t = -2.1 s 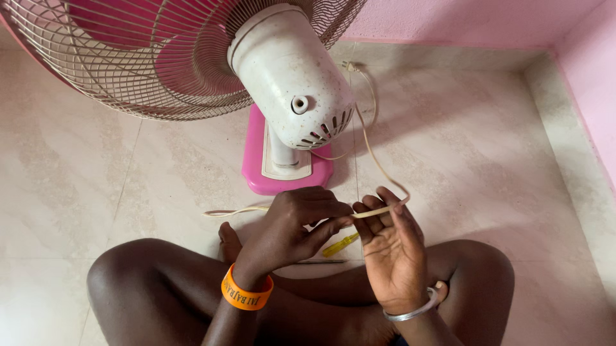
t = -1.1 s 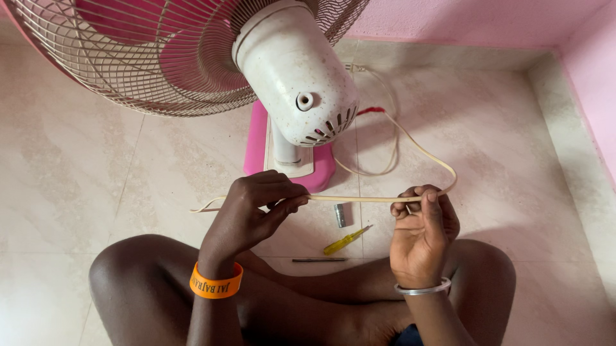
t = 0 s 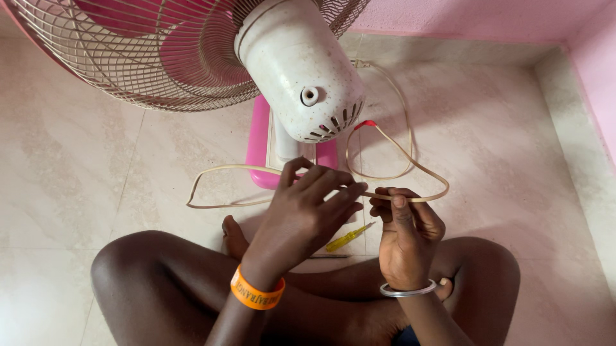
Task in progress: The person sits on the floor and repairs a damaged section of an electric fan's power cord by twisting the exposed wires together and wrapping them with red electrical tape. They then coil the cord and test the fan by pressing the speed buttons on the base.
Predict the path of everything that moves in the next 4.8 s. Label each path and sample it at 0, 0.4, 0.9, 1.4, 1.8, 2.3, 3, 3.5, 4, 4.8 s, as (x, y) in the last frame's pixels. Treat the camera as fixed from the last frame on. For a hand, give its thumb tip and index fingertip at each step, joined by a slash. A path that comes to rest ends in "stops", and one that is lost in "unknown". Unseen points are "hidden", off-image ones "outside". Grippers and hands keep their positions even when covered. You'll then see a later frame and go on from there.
cream fan power cord with red tape splice: (368, 123) (364, 123) (362, 119) (367, 128) (377, 138) (381, 149) (382, 159) (370, 164) (360, 167) (355, 175)
left hand: (357, 209)/(363, 188) (340, 196)/(345, 187) (324, 191)/(325, 186) (315, 193)/(316, 184) (307, 194)/(308, 187) (297, 195)/(298, 186) (291, 196)/(294, 187) (315, 199)/(318, 192) (336, 211)/(336, 204) (345, 215)/(342, 209)
right hand: (399, 201)/(393, 192) (396, 198)/(391, 190) (421, 184)/(418, 174) (435, 184)/(429, 177) (444, 186)/(436, 180) (446, 186)/(442, 178) (442, 185)/(440, 178) (412, 192)/(413, 183) (388, 199)/(386, 190) (375, 203)/(370, 195)

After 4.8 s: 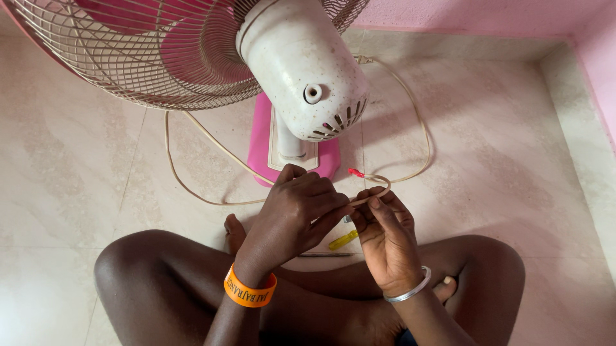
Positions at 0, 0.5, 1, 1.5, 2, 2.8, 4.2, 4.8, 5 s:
cream fan power cord with red tape splice: (357, 173) (364, 180) (385, 192) (391, 190) (397, 188) (400, 188) (419, 192) (409, 193) (404, 195)
left hand: (347, 212)/(344, 206) (330, 213)/(331, 208) (323, 210)/(322, 205) (316, 208)/(315, 203) (309, 207)/(307, 202) (301, 205)/(299, 199) (304, 200)/(300, 195) (319, 205)/(313, 201) (329, 208)/(323, 204)
right hand: (377, 201)/(372, 192) (381, 202)/(378, 191) (403, 194)/(401, 185) (410, 190)/(406, 183) (413, 188)/(408, 183) (411, 189)/(407, 182) (401, 191)/(398, 186) (389, 195)/(383, 186) (381, 197)/(378, 190)

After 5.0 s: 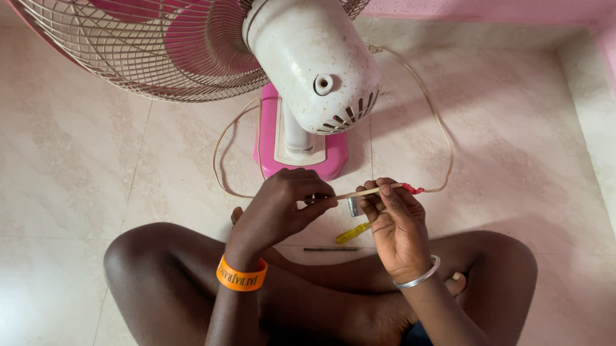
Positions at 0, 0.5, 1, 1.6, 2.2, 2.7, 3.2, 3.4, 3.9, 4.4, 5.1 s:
cream fan power cord with red tape splice: (411, 189) (391, 192) (373, 184) (388, 184) (377, 191) (363, 199) (340, 194) (338, 195) (341, 201) (339, 199) (346, 201)
left hand: (334, 202)/(328, 198) (336, 201)/(335, 195) (310, 193)/(310, 185) (311, 192)/(308, 186) (318, 199)/(319, 191) (333, 211)/(337, 203) (312, 201)/(315, 193) (310, 201)/(312, 194) (335, 211)/(340, 201) (335, 208)/(341, 200) (344, 211)/(346, 199)
right hand: (387, 191)/(384, 184) (371, 193)/(362, 185) (378, 185)/(364, 186) (383, 188)/(375, 183) (368, 197)/(363, 189) (352, 206)/(347, 198) (376, 194)/(367, 187) (379, 195)/(369, 187) (365, 200)/(360, 193) stops

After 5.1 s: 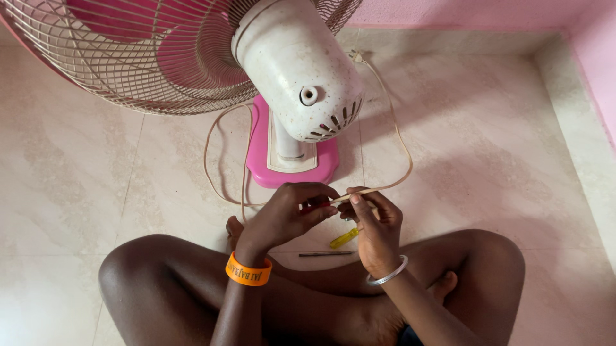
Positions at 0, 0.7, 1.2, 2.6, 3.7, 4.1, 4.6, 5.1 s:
cream fan power cord with red tape splice: (335, 201) (332, 203) (323, 203) (286, 199) (256, 191) (250, 181) (201, 188) (202, 193)
left hand: (333, 211)/(335, 200) (325, 210)/(328, 204) (311, 211)/(315, 207) (268, 204)/(274, 196) (237, 190)/(241, 184) (250, 185)/(257, 169) (297, 195)/(289, 181) (329, 205)/(323, 199)
right hand: (356, 198)/(349, 193) (365, 191)/(348, 193) (371, 187)/(353, 188) (389, 179)/(375, 181) (359, 192)/(345, 190) (362, 189)/(348, 185) (356, 192)/(342, 188) (352, 195)/(339, 189)

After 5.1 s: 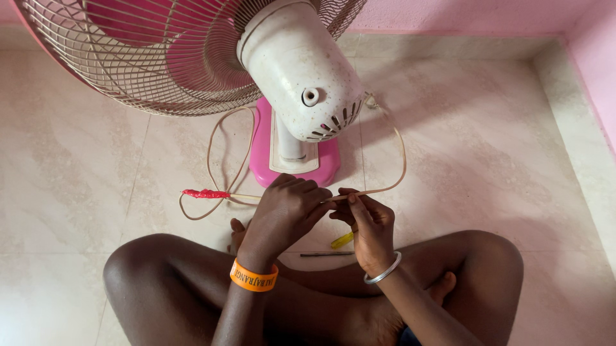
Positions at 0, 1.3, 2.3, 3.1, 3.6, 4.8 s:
cream fan power cord with red tape splice: (206, 194) (187, 199) (180, 204) (167, 227) (148, 231) (190, 243)
left hand: (330, 207)/(324, 201) (309, 200)/(307, 196) (299, 205)/(299, 198) (321, 214)/(318, 211) (294, 213)/(292, 204) (347, 239)/(344, 236)
right hand: (354, 197)/(341, 191) (365, 188)/(348, 190) (367, 190)/(355, 191) (353, 201)/(340, 200) (377, 186)/(365, 184) (420, 167)/(411, 167)

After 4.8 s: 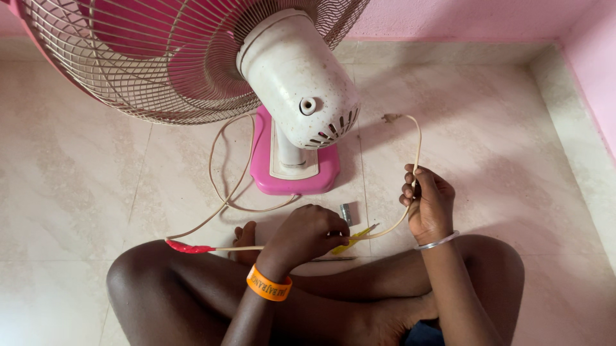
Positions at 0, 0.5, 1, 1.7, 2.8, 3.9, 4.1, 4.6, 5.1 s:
cream fan power cord with red tape splice: (190, 248) (222, 263) (249, 270) (293, 272) (277, 271) (283, 274) (280, 273) (278, 270) (356, 231)
left hand: (345, 242)/(342, 239) (363, 241)/(357, 239) (367, 248)/(373, 237) (316, 177)/(301, 150) (233, 167)/(242, 191) (286, 182)/(299, 185) (254, 178)/(266, 179) (145, 190)/(141, 177) (84, 216)/(82, 207)
right hand: (417, 169)/(408, 169) (425, 172)/(415, 170) (414, 181)/(410, 175) (404, 197)/(397, 191) (377, 194)/(372, 197) (347, 203)/(345, 199) (356, 193)/(354, 188) (346, 213)/(344, 214) (375, 198)/(374, 197)

